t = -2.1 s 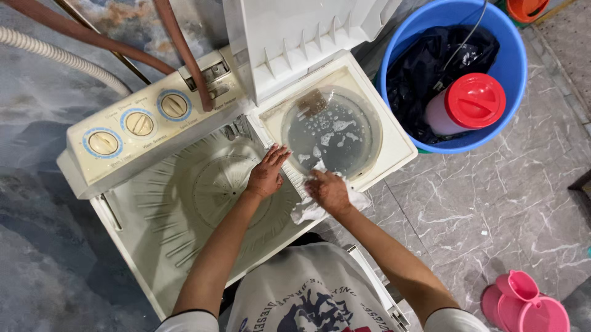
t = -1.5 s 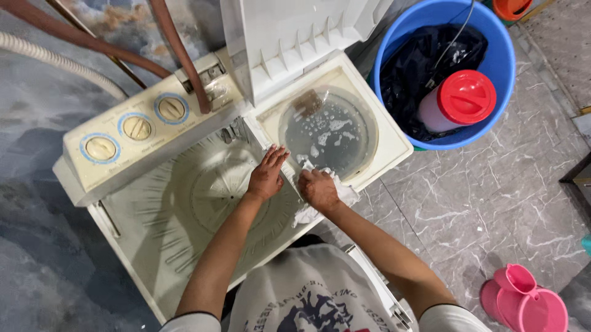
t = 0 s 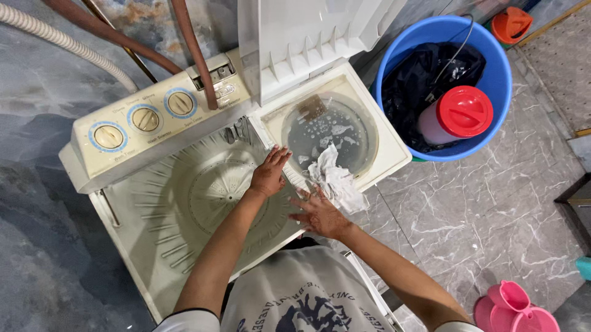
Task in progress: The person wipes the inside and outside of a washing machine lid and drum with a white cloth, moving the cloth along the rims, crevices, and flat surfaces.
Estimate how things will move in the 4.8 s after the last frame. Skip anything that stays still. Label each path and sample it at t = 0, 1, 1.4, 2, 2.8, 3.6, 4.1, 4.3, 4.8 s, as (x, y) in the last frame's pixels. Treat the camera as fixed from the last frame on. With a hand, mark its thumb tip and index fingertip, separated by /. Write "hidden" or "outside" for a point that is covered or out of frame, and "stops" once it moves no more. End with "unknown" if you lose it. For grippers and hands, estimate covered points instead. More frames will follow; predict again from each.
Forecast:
white cloth: (336, 182) (348, 157) (348, 157) (333, 166) (327, 170) (335, 168) (334, 163) (338, 161) (329, 161)
right hand: (304, 233)/(292, 217) (313, 185)/(315, 179) (334, 193)/(326, 191) (308, 201)/(308, 200) (307, 201)/(304, 201) (306, 197)/(302, 194) (311, 190)/(306, 185) (306, 191)/(304, 188) (301, 196)/(298, 192)

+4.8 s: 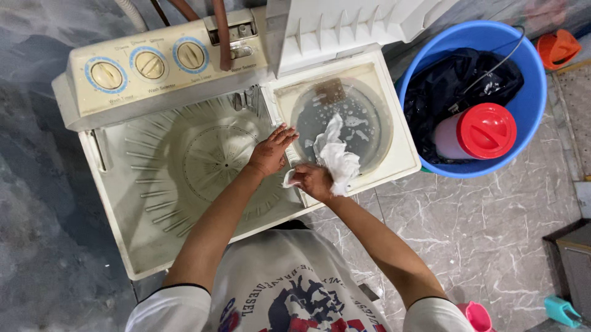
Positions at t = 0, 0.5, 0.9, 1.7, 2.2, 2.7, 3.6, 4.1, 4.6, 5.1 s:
white cloth: (335, 158) (340, 151) (341, 153) (336, 153) (331, 134) (339, 161) (344, 171) (329, 164) (339, 161) (324, 124)
left hand: (281, 158)/(296, 134) (279, 159)/(294, 134) (274, 154)/(296, 135) (265, 149)/(291, 136) (258, 153)/(267, 130) (261, 155)/(269, 129) (262, 150)/(261, 124) (255, 148)/(255, 119) (270, 125)/(263, 121) (270, 125)/(267, 121)
right hand: (298, 186)/(296, 181) (315, 183)/(312, 173) (308, 180)/(310, 171) (299, 178)/(295, 173) (277, 142)/(276, 117) (290, 189)/(286, 163) (283, 176)/(277, 150) (272, 168)/(276, 134) (298, 169)/(295, 158) (278, 125)/(273, 119)

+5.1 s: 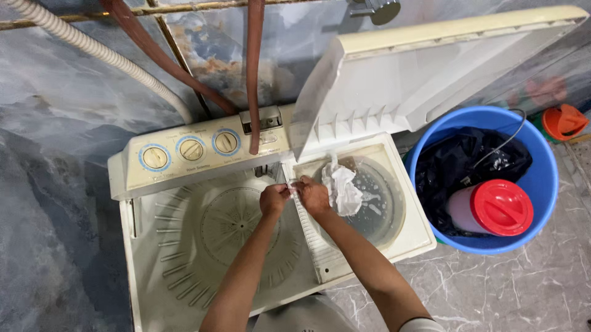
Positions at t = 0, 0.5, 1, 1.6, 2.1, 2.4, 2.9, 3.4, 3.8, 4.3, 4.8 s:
white cloth: (342, 189) (337, 182) (334, 182) (390, 194) (353, 202) (346, 195) (374, 166) (370, 164) (360, 203) (370, 183) (370, 229)
left hand: (291, 191)/(288, 187) (292, 192)/(289, 187) (292, 191)/(288, 186) (289, 190)/(285, 186) (288, 187)/(282, 184) (288, 190)/(290, 174) (313, 206)/(311, 186) (310, 204)/(306, 183) (309, 199)/(304, 178) (307, 206)/(303, 184) (314, 205)/(315, 186)
right hand: (298, 190)/(294, 185) (289, 172)/(293, 169) (289, 167)/(288, 163) (347, 191)/(351, 173) (326, 243)/(321, 228) (327, 212)/(335, 184) (372, 183)/(378, 164) (372, 181)/(376, 164) (367, 220)/(367, 201) (382, 202)/(380, 182) (373, 241)/(380, 226)

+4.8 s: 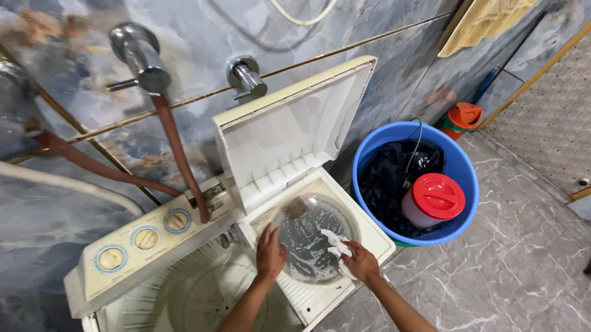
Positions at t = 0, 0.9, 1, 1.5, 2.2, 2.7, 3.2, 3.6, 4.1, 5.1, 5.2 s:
white cloth: (338, 247) (325, 105) (322, 99) (309, 113) (317, 106) (241, 135) (320, 132) (314, 107) (318, 119) (298, 157) (314, 141)
left hand: (280, 243)/(275, 226) (229, 141)/(217, 125) (226, 137)/(219, 130) (228, 139)/(223, 131) (223, 138)/(221, 132) (222, 137)/(221, 133) (232, 138)/(214, 117) (234, 120)/(227, 112) (236, 121)/(227, 115) (225, 121)/(219, 116) (229, 123)/(220, 115)
right hand: (343, 256)/(344, 240) (314, 116)/(345, 91) (299, 113)/(338, 85) (281, 117)/(295, 94) (299, 108)/(329, 96) (233, 156)/(230, 141) (317, 142)/(313, 114) (317, 125)/(301, 102) (315, 141)/(310, 99) (289, 150)/(290, 96) (304, 139)/(302, 92)

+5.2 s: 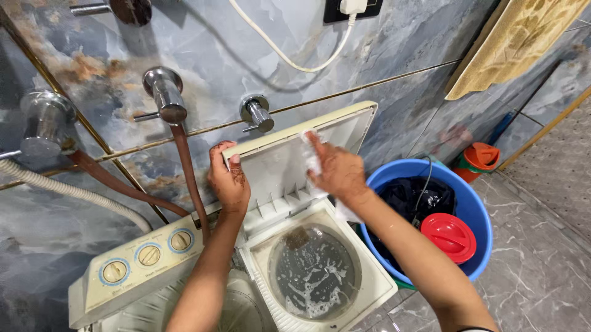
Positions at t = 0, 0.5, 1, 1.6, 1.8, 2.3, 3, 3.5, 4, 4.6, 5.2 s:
white cloth: (316, 171) (296, 190) (293, 193) (297, 181) (270, 202) (292, 189) (270, 192) (254, 191) (255, 207) (334, 157) (312, 192)
left hand: (236, 152)/(230, 143) (231, 148)/(229, 142) (232, 151)/(231, 144) (233, 153)/(231, 145) (229, 153)/(230, 145) (230, 154)/(229, 146) (228, 164)/(227, 148) (230, 167)/(233, 157) (233, 165)/(229, 155) (228, 163)/(227, 155) (227, 163)/(227, 155)
right hand: (306, 169)/(305, 126) (288, 175)/(301, 131) (284, 191)/(296, 141) (288, 184)/(287, 144) (261, 195)/(266, 146) (283, 185)/(282, 136) (268, 206)/(257, 169) (249, 199)/(238, 158) (248, 202)/(247, 157) (328, 155)/(334, 126) (310, 165)/(324, 124)

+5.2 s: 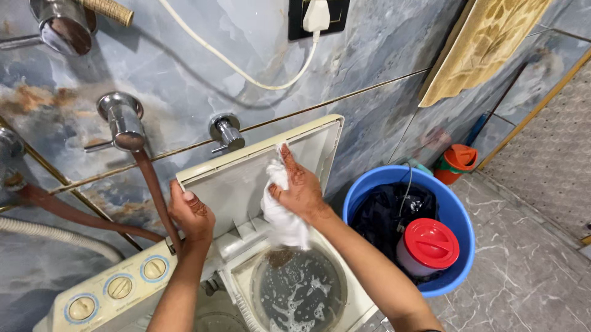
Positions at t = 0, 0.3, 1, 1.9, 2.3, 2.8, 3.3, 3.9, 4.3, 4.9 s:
white cloth: (282, 210) (307, 189) (324, 177) (309, 151) (292, 195) (302, 212) (293, 169) (289, 182) (250, 206) (297, 184)
left hand: (188, 189)/(190, 179) (191, 192)/(192, 182) (190, 195)/(191, 184) (185, 194)/(185, 184) (188, 187)/(188, 194) (189, 204)/(195, 197) (204, 209)/(200, 197) (200, 204)/(205, 200) (201, 213)/(201, 198) (198, 207)/(202, 199)
right hand: (279, 183)/(289, 142) (296, 181)/(295, 148) (311, 164)/(321, 133) (299, 159)/(310, 141) (284, 210)/(298, 188) (296, 208)/(297, 200) (275, 170)/(307, 174) (266, 188)/(281, 177) (245, 213)/(252, 196) (285, 181)/(303, 177)

